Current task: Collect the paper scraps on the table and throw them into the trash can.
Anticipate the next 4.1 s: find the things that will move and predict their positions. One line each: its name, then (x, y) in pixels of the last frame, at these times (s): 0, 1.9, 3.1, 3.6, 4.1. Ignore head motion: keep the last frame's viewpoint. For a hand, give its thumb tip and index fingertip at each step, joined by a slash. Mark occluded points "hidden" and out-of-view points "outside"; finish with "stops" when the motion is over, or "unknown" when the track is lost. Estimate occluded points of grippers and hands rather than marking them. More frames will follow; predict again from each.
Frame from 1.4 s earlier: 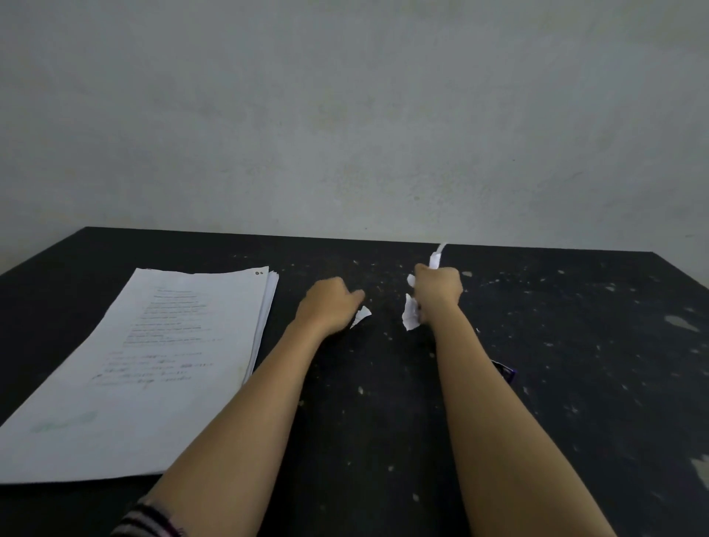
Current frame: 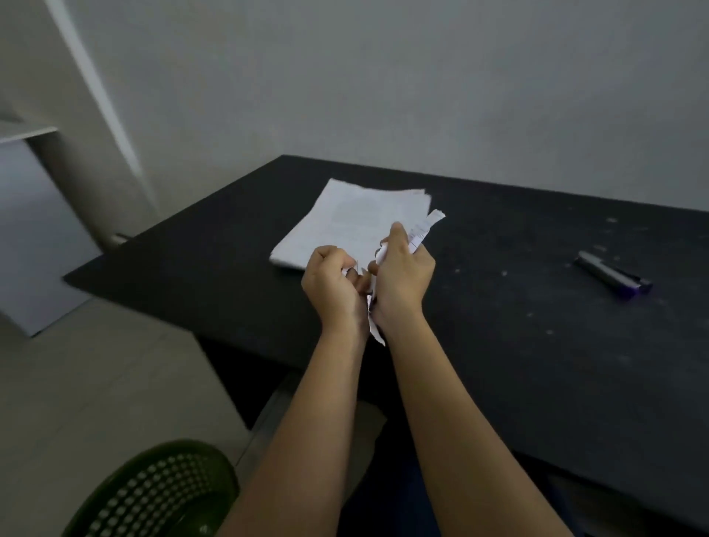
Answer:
white paper scraps: (377, 271) outside hidden hidden hidden
purple and silver stapler: (610, 275) (610, 275) (610, 275) (635, 282) (471, 254)
left hand: (352, 268)/(346, 271) outside (370, 249)/(372, 234) (438, 257)/(430, 254) (434, 249)/(433, 248)
right hand: (392, 231)/(385, 252) (195, 500)/(197, 505) (414, 248)/(416, 231) (584, 266)/(612, 260) (487, 253)/(461, 250)

